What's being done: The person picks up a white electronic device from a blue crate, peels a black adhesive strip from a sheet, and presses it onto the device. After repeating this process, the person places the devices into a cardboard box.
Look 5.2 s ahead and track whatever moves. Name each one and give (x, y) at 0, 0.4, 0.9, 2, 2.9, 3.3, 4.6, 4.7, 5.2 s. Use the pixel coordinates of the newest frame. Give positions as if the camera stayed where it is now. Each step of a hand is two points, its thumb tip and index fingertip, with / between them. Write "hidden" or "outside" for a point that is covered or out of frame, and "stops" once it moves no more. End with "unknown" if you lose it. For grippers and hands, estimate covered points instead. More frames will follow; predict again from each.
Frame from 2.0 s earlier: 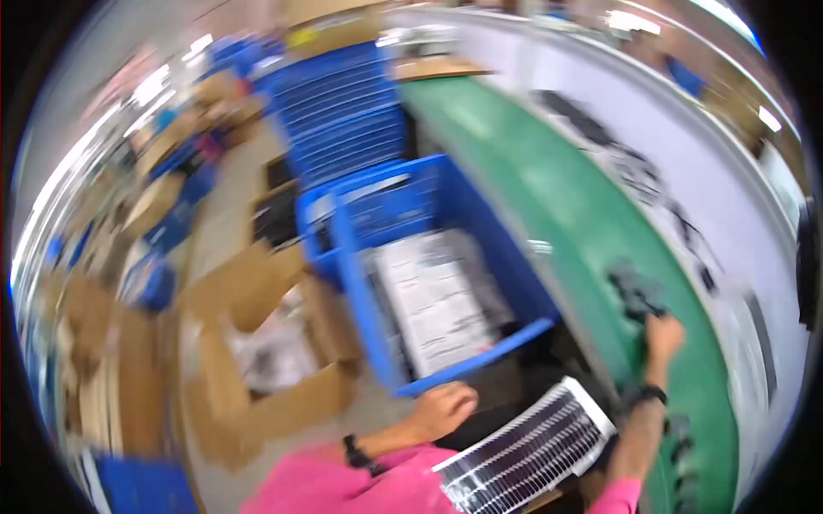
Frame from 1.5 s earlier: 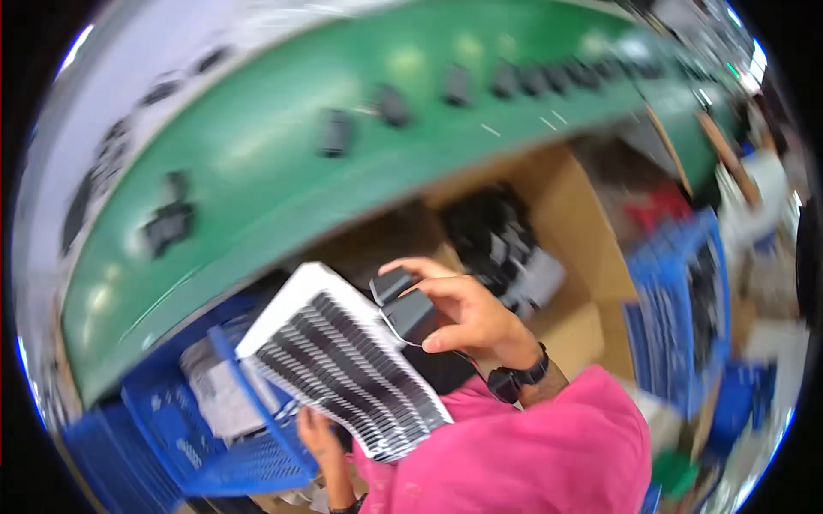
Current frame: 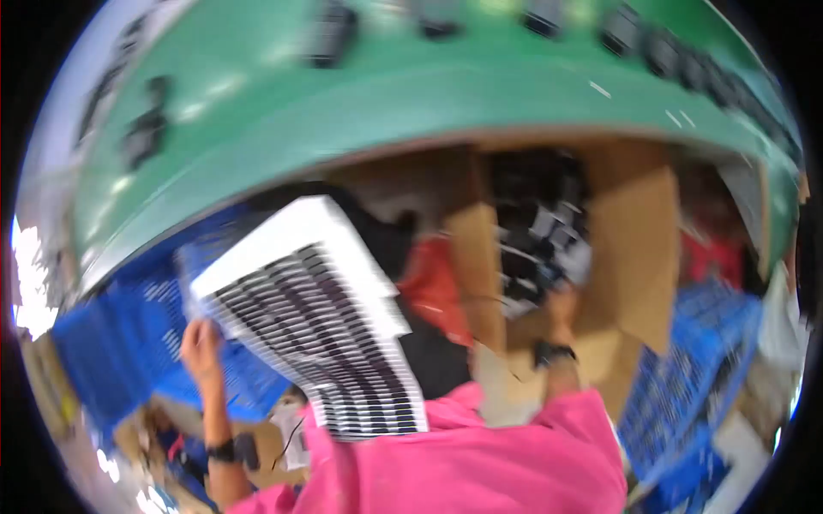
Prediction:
second pair of black devices: (149, 131) (149, 131) (195, 93) (446, 215) (588, 288) hidden hidden hidden hidden
third pair of black devices: hidden (139, 142) (193, 106) (183, 131) (183, 131) (183, 131) (233, 60) (210, 88) (213, 85)
left hand: (206, 329)/(214, 332) (144, 139)/(123, 139) (202, 103)/(193, 103) (150, 141)/(134, 139) (184, 352)/(183, 345) (170, 272)/(173, 275) (212, 91)/(225, 69) (197, 116)/(203, 93) (218, 261)/(214, 245)
right hand: (551, 290)/(561, 277) (493, 235)/(486, 214) (211, 136)/(213, 87) (431, 278)/(458, 203) (576, 291)/(590, 282) (557, 289)/(560, 289) (222, 100)/(243, 63) (214, 105)/(239, 74) (227, 115)/(241, 81)

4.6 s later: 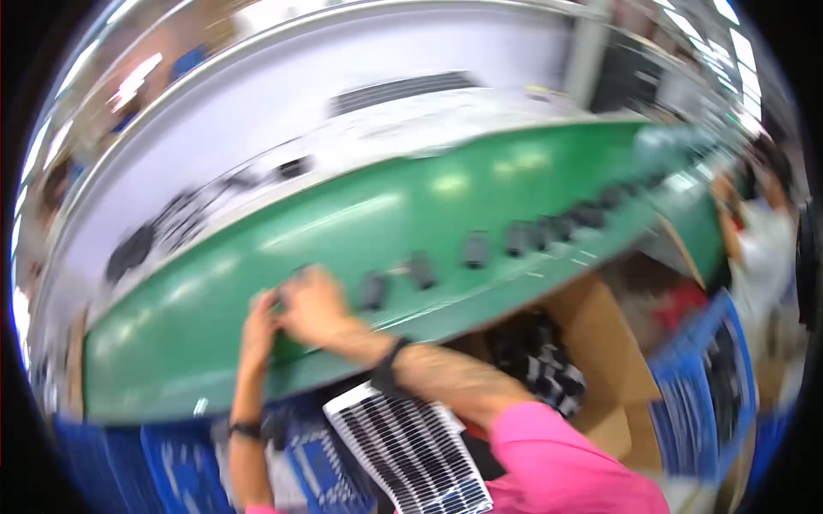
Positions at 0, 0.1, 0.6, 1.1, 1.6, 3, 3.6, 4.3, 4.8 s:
third pair of black devices: (288, 290) (266, 306) (279, 307) (543, 434) (529, 438) (544, 411) (540, 419) hidden hidden
black device with white base: (374, 290) (374, 290) (374, 290) (374, 290) (374, 290) (374, 290) (374, 290) (317, 320) (392, 418)
left hand: (267, 309)/(269, 292) (252, 324)/(249, 306) (292, 426)/(283, 417) (313, 430)/(310, 416) (278, 461)/(283, 454) (301, 482)/(304, 477) (302, 468)/(310, 474) (307, 297)/(307, 288) (400, 422)/(386, 387)
right hand: (284, 318)/(293, 293) (272, 319)/(285, 299) (286, 328)/(291, 306) (540, 431)/(536, 429) (525, 445)/(531, 438) (540, 429)/(544, 417) (536, 430)/(541, 427) (436, 393)/(443, 362) (418, 396)/(429, 377)

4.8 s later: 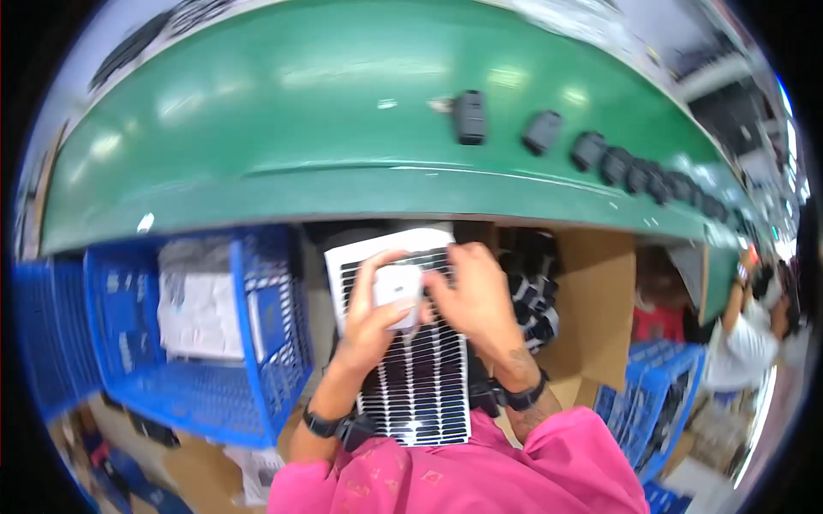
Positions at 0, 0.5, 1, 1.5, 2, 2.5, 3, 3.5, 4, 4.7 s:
black device with white base: (397, 293) (378, 302) (414, 319) (427, 336) (428, 335) (425, 338) (408, 334) (346, 333) (334, 315) (322, 319)
black adhesive strip: hidden hidden (439, 320) (423, 330) (420, 329) (417, 332) (398, 329) (339, 362) (338, 345) hidden
left hand: (412, 303)/(403, 249) (370, 306)/(364, 252) (424, 331)/(410, 287) (431, 355)/(422, 301) (432, 353)/(421, 300) (429, 351)/(416, 302) (399, 352)/(383, 296) (295, 329)/(347, 289) (269, 320)/(329, 278) (331, 352)/(305, 289)
right hand: (433, 274)/(451, 255) (431, 257)/(440, 258) (465, 312)/(467, 314) (451, 319)/(455, 323) (447, 321)/(447, 321) (439, 321)/(444, 322) (416, 351)/(424, 349) (392, 292)/(389, 259) (370, 283)/(363, 268) (349, 282)/(359, 277)

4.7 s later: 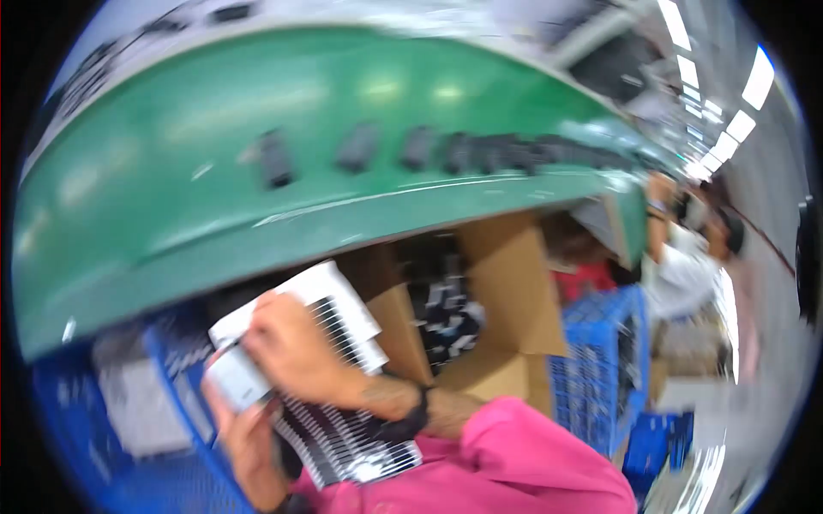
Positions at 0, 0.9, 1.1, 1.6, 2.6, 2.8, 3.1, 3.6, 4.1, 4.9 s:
black device with white base: (239, 379) (311, 386) (310, 384) (314, 381) (312, 381) (313, 380) (311, 380) stops
white sheet of black adhesive strips: (321, 385) (341, 379) stops
left hand: (256, 408)/(220, 354) (322, 392)/(303, 351) (321, 391)/(303, 352) (324, 387)/(306, 351) (310, 386)/(305, 350) (311, 384)/(305, 351) (311, 384)/(302, 352) (312, 385)/(301, 352) (296, 384)/(298, 350) (299, 383)/(297, 352)
right hand: (254, 338)/(262, 330) (328, 373)/(330, 366) (328, 371)/(328, 363) (329, 366)/(330, 358) (330, 367)/(334, 363) (335, 366)/(337, 362) (331, 369)/(333, 362) (330, 369)/(330, 361) (323, 372)/(321, 364) (320, 365)/(321, 357)

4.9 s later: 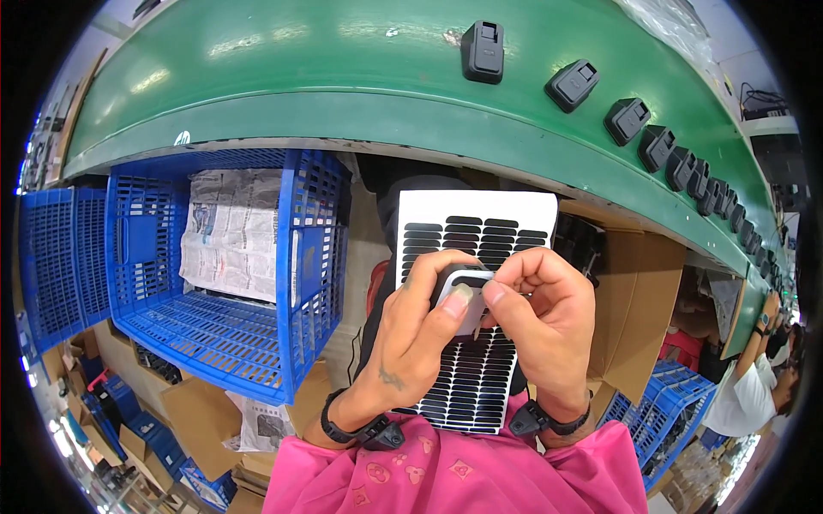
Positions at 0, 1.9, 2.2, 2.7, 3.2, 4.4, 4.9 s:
black device with white base: (463, 296) (473, 307) (475, 309) (462, 307) (300, 263) (283, 195) hidden
black device with white base: (482, 51) (482, 51) (482, 51) (482, 51) (482, 51) (482, 51) (446, 41)
left hand: (458, 297)/(466, 263) (462, 304)/(477, 267) (466, 304)/(479, 265) (441, 295)/(467, 271) (266, 261)/(298, 238) (290, 210)/(286, 209) (469, 53)/(432, 2)
right hand: (490, 288)/(494, 280) (489, 304)/(494, 265) (512, 300)/(499, 268) (495, 276)/(481, 274) (522, 242)/(513, 232) (591, 295)/(602, 304) (552, 285)/(577, 254)

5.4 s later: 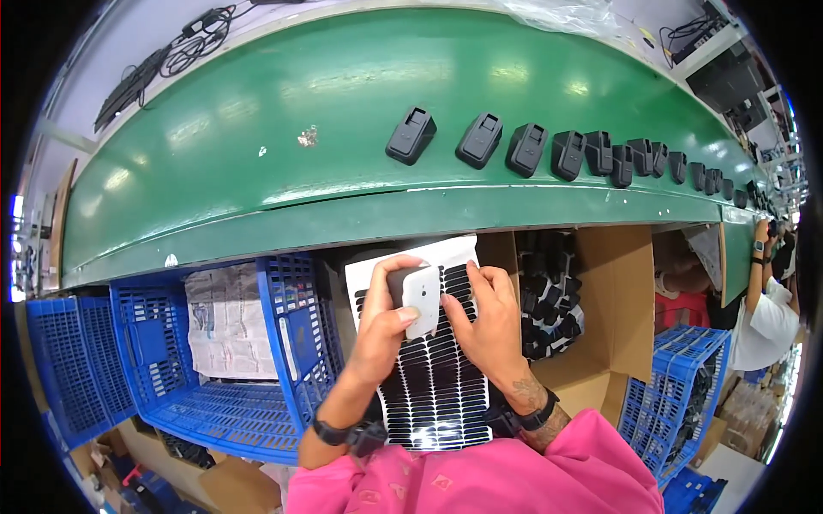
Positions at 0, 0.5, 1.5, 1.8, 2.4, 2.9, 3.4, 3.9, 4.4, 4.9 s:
black device with white base: (415, 299) (410, 332) (446, 347) (451, 354) (453, 354) (455, 353) (451, 359) (443, 346) (450, 368) (464, 371)
black adhesive strip: hidden hidden (454, 344) (446, 347) (444, 346) (445, 346) (444, 352) (437, 335) (427, 369) hidden
left hand: (408, 310)/(406, 259) (403, 347)/(402, 293) (453, 358)/(442, 307) (457, 366)/(444, 314) (458, 367)/(443, 317) (459, 368)/(445, 319) (459, 373)/(442, 322) (451, 354)/(436, 310) (451, 375)/(423, 311) (454, 358)/(460, 328)
right hand: (453, 298)/(475, 264) (460, 305)/(476, 282) (479, 339)/(483, 335) (472, 342)/(476, 338) (469, 341)/(473, 337) (467, 342)/(474, 337) (465, 342)/(475, 339) (467, 327)/(489, 320) (470, 376)/(478, 367) (474, 379)/(485, 367)

